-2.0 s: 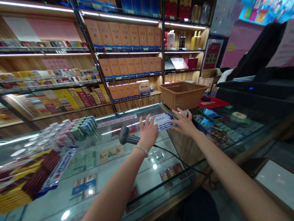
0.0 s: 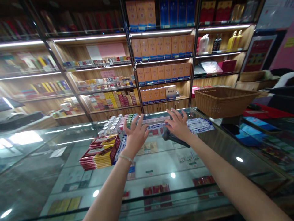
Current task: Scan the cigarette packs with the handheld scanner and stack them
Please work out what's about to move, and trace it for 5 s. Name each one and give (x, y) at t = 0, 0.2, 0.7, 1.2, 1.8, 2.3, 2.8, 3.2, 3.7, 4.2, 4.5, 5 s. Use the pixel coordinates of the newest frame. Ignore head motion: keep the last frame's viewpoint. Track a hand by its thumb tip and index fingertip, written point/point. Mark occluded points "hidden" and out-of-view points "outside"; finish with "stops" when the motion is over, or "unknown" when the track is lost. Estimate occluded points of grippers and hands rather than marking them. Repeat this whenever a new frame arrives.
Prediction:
long blue-and-white packet: (157, 126) (157, 127) (157, 128) (158, 128) (157, 128) (158, 127) (158, 128) (159, 128) (154, 126) (152, 124) (153, 125) (147, 124)
dark gray handheld barcode scanner: (174, 138) (174, 138) (174, 138) (174, 138) (174, 138) (174, 138) (174, 138) (174, 138) (174, 138) (174, 138) (173, 135) (175, 123)
left hand: (148, 130)/(149, 128) (148, 132)/(148, 130) (150, 132)/(150, 130) (150, 132)/(151, 131) (150, 130)/(148, 130) (148, 130)/(148, 131) (153, 134)/(151, 126) (152, 133)/(152, 129) (145, 132)/(144, 128) (143, 131)/(142, 128) (143, 132)/(143, 128) (139, 129)/(138, 127)
right hand: (166, 125)/(166, 124) (166, 126)/(166, 124) (165, 129)/(164, 125) (165, 126)/(165, 126) (166, 127)/(166, 128) (165, 129)/(165, 125) (165, 129)/(165, 126) (164, 130)/(165, 126) (162, 138)/(168, 117) (165, 142)/(172, 124) (167, 141)/(172, 132) (171, 127)/(172, 120)

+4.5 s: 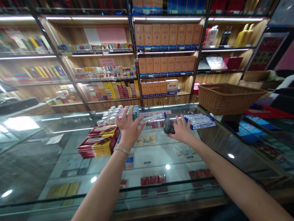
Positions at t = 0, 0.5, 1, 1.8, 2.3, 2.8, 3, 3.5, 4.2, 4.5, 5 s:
long blue-and-white packet: (153, 118) (148, 116) (147, 116) (147, 116) (147, 115) (148, 115) (148, 116) (148, 116) (152, 117) (157, 123) (159, 123)
dark gray handheld barcode scanner: (173, 129) (178, 116) (167, 128) (167, 127) (171, 124) (172, 126) (172, 126) (171, 132) stops
left hand: (144, 124)/(143, 120) (139, 120)/(138, 118) (138, 121)/(137, 118) (138, 121)/(137, 118) (138, 121)/(137, 118) (140, 121)/(138, 118) (140, 121)/(138, 118) (140, 121)/(139, 119) (143, 122)/(142, 119) (150, 126)/(150, 123) (154, 128)/(153, 124)
right hand: (167, 134)/(172, 125) (172, 121)/(174, 113) (161, 135)/(160, 125) (162, 135)/(163, 127) (168, 129)/(170, 122) (169, 130)/(171, 123) (169, 130)/(170, 123) (167, 134)/(169, 125) (165, 126)/(171, 120) (168, 126)/(167, 119) (169, 122)/(169, 122)

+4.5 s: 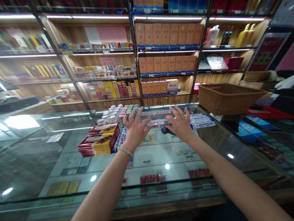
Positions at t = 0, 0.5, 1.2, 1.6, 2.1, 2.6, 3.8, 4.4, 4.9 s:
long blue-and-white packet: (157, 122) (158, 123) (158, 124) (158, 125) (158, 125) (159, 124) (159, 122) (139, 136) (127, 138)
left hand: (150, 126)/(150, 122) (153, 127)/(153, 124) (152, 127)/(149, 126) (152, 127)/(149, 128) (155, 130)/(152, 123) (152, 128)/(151, 124) (148, 130)/(147, 126) (132, 147)/(128, 145) (122, 151)/(119, 149)
right hand: (167, 125)/(166, 119) (169, 121)/(168, 122) (167, 122)/(167, 124) (165, 126)/(164, 121) (166, 125)/(165, 122) (165, 125)/(165, 120) (172, 117)/(173, 120) (151, 122)/(151, 124) (134, 123)/(134, 123)

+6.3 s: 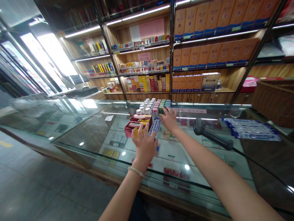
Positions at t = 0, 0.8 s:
right hand: (161, 118)/(159, 116) (162, 127)/(159, 126)

